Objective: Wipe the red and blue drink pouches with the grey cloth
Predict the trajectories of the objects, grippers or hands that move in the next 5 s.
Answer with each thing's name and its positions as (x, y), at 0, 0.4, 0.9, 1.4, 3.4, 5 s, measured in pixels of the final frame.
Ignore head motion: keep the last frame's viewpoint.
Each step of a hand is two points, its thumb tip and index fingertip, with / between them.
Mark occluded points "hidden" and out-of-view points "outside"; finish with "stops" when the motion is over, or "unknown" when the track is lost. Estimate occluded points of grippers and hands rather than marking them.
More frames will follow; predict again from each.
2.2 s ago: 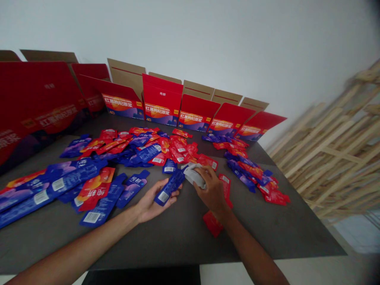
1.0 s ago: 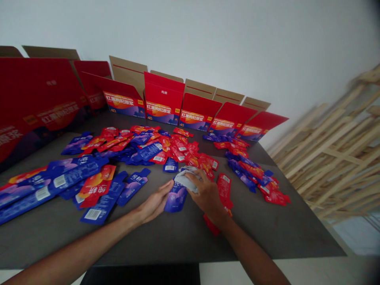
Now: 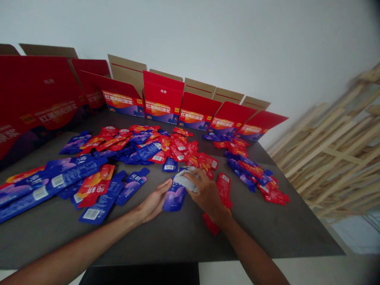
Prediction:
grey cloth: (186, 180) (180, 193) (185, 183) (181, 190) (211, 147) (178, 190)
blue drink pouch: (175, 195) (170, 188) (174, 193) (171, 185) hidden hidden
blue drink pouch: (132, 185) (132, 185) (132, 185) (132, 185) (139, 175) hidden
left hand: (175, 182)/(181, 179) (168, 174)/(175, 171) (174, 181)/(179, 179) (168, 176)/(176, 172) (147, 180)/(138, 166) unknown
right hand: (187, 187)/(182, 175) (175, 209)/(167, 196) (184, 190)/(179, 178) (177, 204)/(170, 191) (218, 138)/(216, 139) (174, 206)/(168, 195)

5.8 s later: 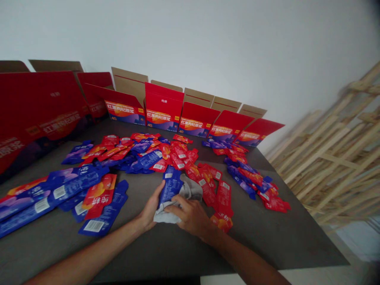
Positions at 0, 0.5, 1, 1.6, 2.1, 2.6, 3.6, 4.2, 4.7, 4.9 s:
grey cloth: (177, 203) (183, 192) (183, 193) (180, 201) (194, 181) (197, 182) (183, 194) (190, 186) (184, 198) (189, 188)
blue drink pouch: (170, 195) (172, 200) (172, 201) (170, 194) (171, 199) (177, 199) (177, 199) (180, 202) (175, 193) (178, 198)
left hand: (168, 183)/(178, 191) (172, 186)/(181, 190) (172, 185)/(180, 190) (169, 183)/(179, 189) (172, 190)/(182, 187) (175, 191)/(175, 183) (174, 189)/(179, 185) (178, 192)/(184, 185) (172, 186)/(177, 183) (176, 190)/(180, 184)
right hand: (175, 215)/(165, 208) (182, 202)/(179, 187) (183, 201)/(179, 188) (173, 220)/(168, 205) (197, 186)/(195, 176) (197, 189)/(195, 179) (182, 204)/(177, 192) (190, 194)/(186, 182) (179, 213)/(173, 199) (187, 195)/(185, 183)

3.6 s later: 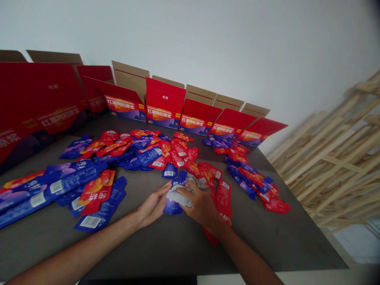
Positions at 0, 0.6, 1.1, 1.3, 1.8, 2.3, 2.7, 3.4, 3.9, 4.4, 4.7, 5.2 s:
grey cloth: (182, 192) (189, 185) (182, 197) (188, 186) (191, 190) (218, 159) (223, 149) (219, 155) (190, 193) (185, 197) stops
blue drink pouch: (175, 197) (178, 200) (174, 191) (176, 196) (177, 195) (214, 148) (221, 139) hidden hidden hidden hidden hidden
red drink pouch: (98, 192) (98, 192) (98, 192) (98, 192) (98, 192) (98, 192) (98, 192) (98, 192) (98, 192) (99, 188) (97, 186) (93, 184)
left hand: (173, 187)/(178, 183) (176, 191)/(183, 183) (171, 184)/(176, 181) (175, 188)/(179, 182) (173, 185)/(179, 176) (173, 188)/(180, 181) (172, 187)/(179, 180) (176, 191)/(181, 187) (156, 184)/(161, 179) (111, 190)/(82, 180) (107, 192)/(77, 174) (90, 190)/(81, 176)
right hand: (181, 203)/(176, 190) (189, 193)/(185, 180) (177, 211)/(172, 197) (186, 194)/(184, 181) (185, 193)/(185, 182) (222, 146)/(225, 145) (232, 138)/(232, 139) (225, 141)/(226, 139) (195, 187)/(193, 179) (190, 193)/(187, 186) (189, 196)/(186, 190) (188, 196)/(184, 191)

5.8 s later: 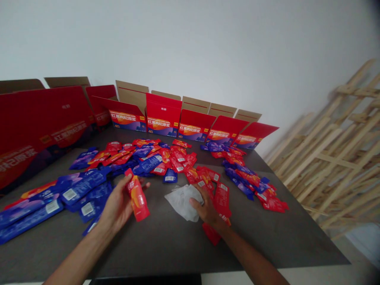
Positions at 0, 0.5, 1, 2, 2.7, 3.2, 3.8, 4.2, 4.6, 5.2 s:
grey cloth: (185, 202) (187, 195) (181, 205) (181, 196) (182, 196) (182, 209) (191, 186) (180, 200) (177, 213) (179, 203)
red drink pouch: (137, 196) (174, 201) (174, 199) (176, 207) (176, 206) (172, 202) (174, 208) (165, 210) (165, 208) (167, 211)
left hand: (134, 178)/(137, 178) (173, 184)/(178, 180) (175, 184)/(182, 180) (176, 185)/(183, 181) (175, 185)/(183, 181) (172, 184)/(180, 180) (178, 188)/(179, 186) (172, 189)/(170, 191) (170, 184)/(168, 191) (172, 184)/(175, 191)
right hand: (190, 200)/(188, 192) (187, 207)/(181, 198) (178, 222)/(171, 210) (180, 206)/(175, 193) (180, 205)/(176, 193) (179, 232)/(171, 218) (191, 192)/(188, 182) (179, 209)/(174, 197) (171, 237)/(163, 223) (176, 212)/(170, 200)

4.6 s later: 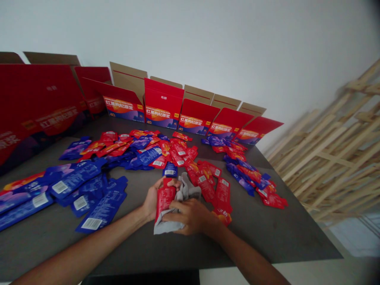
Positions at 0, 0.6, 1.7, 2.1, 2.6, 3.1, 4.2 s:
grey cloth: (176, 208) (179, 198) (178, 198) (177, 210) (178, 195) (177, 205) (177, 205)
left hand: (170, 178)/(168, 185) (171, 178)/(175, 186) (172, 178)/(181, 186) (172, 177)/(181, 184) (172, 177)/(185, 182) (170, 176)/(184, 177) (168, 174)/(169, 183)
right hand: (170, 232)/(162, 218) (175, 207)/(170, 194) (176, 207)/(171, 195) (170, 233)/(163, 220) (179, 203)/(172, 191) (172, 221)/(165, 208) (172, 224)/(165, 211)

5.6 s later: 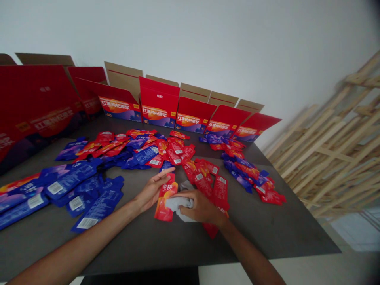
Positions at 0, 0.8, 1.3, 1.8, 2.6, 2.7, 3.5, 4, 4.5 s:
grey cloth: (182, 205) (225, 150) (218, 151) (211, 153) (190, 188) (189, 189) (199, 180) (186, 184) (185, 188)
blue drink pouch: (167, 165) (167, 165) (167, 165) (167, 168) (165, 171) (166, 172) (170, 178) (178, 185) (178, 182)
left hand: (171, 179)/(174, 169) (166, 175)/(174, 170) (168, 175)/(176, 174) (167, 183)/(174, 175) (173, 182)/(172, 183) (171, 181)/(168, 184) (162, 178)/(172, 175) (171, 188)/(182, 192) (168, 187)/(179, 184)
right hand: (180, 210)/(168, 198) (231, 137)/(231, 137) unknown

